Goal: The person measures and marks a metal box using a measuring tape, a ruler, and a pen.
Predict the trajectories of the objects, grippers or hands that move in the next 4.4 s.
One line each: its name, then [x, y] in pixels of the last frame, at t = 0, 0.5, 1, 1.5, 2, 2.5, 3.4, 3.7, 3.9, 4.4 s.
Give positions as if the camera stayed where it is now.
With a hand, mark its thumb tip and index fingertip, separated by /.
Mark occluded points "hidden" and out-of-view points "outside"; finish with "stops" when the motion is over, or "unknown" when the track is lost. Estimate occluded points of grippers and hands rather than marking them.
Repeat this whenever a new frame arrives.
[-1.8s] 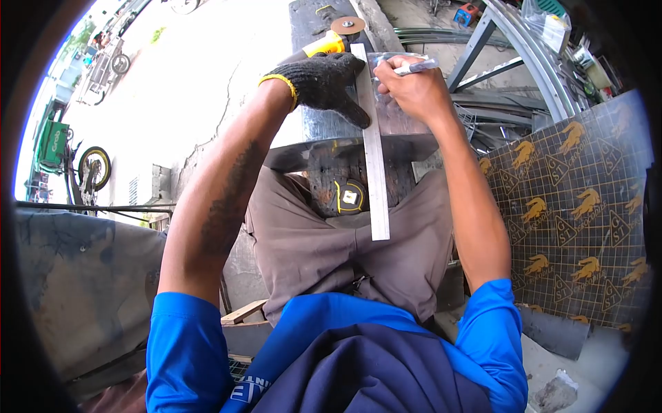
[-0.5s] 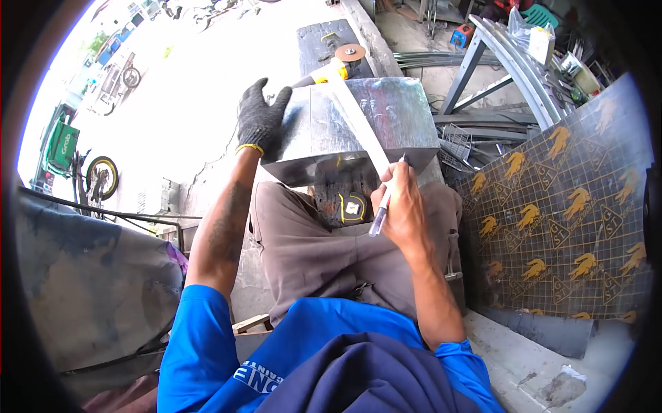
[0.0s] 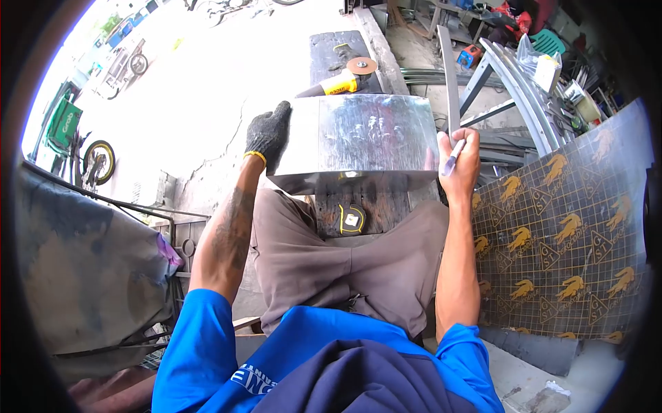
shiny metal box: [354, 139] [354, 171] [358, 165] [352, 145] [356, 141] [352, 144] [349, 142] [349, 140] [348, 138] [341, 130]
long metal ruler: [451, 91] [488, 118] [486, 120] [497, 120] [476, 201] [463, 200] [475, 147] [467, 115] [448, 106] [454, 110]
white pen: [455, 155] [466, 207] [462, 212] [479, 218] [463, 269] [446, 262] [456, 222] [461, 184] [454, 177] [445, 181]
left hand: [288, 113]/[286, 113] [280, 162]/[275, 163] [276, 166]/[274, 165] [284, 125]/[290, 112] [293, 110]/[296, 102] [296, 101]/[287, 108] [284, 158]/[287, 154] [282, 163]/[287, 151] [283, 163]/[288, 151] [274, 121]/[278, 112]
right hand: [440, 134]/[455, 136] [456, 175]/[467, 184] [451, 181]/[462, 189] [468, 180]/[480, 188] [452, 245]/[462, 250] [444, 243]/[449, 237] [459, 175]/[460, 180] [455, 133]/[462, 137] [438, 127]/[445, 126] [440, 130]/[444, 131]

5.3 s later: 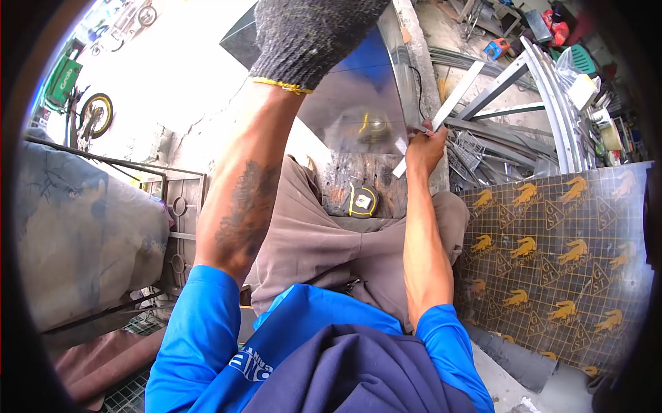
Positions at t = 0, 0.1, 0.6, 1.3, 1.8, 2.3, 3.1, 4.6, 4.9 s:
shiny metal box: [346, 83] [349, 84] [331, 70] [381, 121] stops
long metal ruler: [443, 114] [436, 112] [465, 119] [499, 169] [437, 204] [415, 187] [389, 187] stops
white pen: [420, 130] [415, 129] [447, 147] [478, 220] [472, 250] [444, 200] [429, 215] [430, 175] [428, 175]
black and yellow measuring tape: [362, 200] [362, 200] [362, 200] [362, 200] [362, 200] [353, 211] [336, 220] [300, 170] [298, 172]
left hand: outside/[344, 5] outside/[353, 10] [450, 36]/[422, 50] [432, 33]/[415, 16] [383, 222]/[362, 181] [364, 196]/[366, 175] [364, 204]/[362, 194] [319, 142]/[321, 134] [320, 141]/[323, 133]
right hand: [423, 125]/[430, 126] [415, 128]/[424, 125] [451, 134]/[450, 141] [480, 195]/[473, 193] [457, 236]/[471, 228] [430, 203]/[437, 189] [411, 195]/[413, 182] [416, 153]/[427, 152] [417, 153]/[428, 152]

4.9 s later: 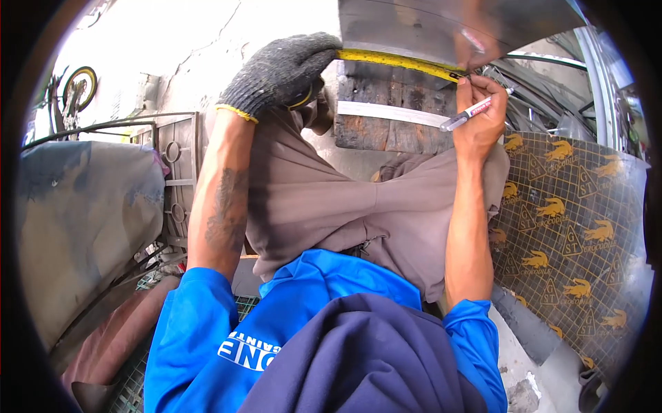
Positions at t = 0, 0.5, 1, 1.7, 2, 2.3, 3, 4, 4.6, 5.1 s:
white pen: [474, 109] [474, 111] [510, 152] [467, 145] [463, 139] [455, 136] [450, 133] stops
right hand: [462, 80]/[474, 81] [460, 79]/[474, 78] [524, 128]/[502, 102] [449, 103]/[455, 96] [443, 101]/[451, 93] [435, 101]/[443, 92] [430, 97]/[439, 90] stops

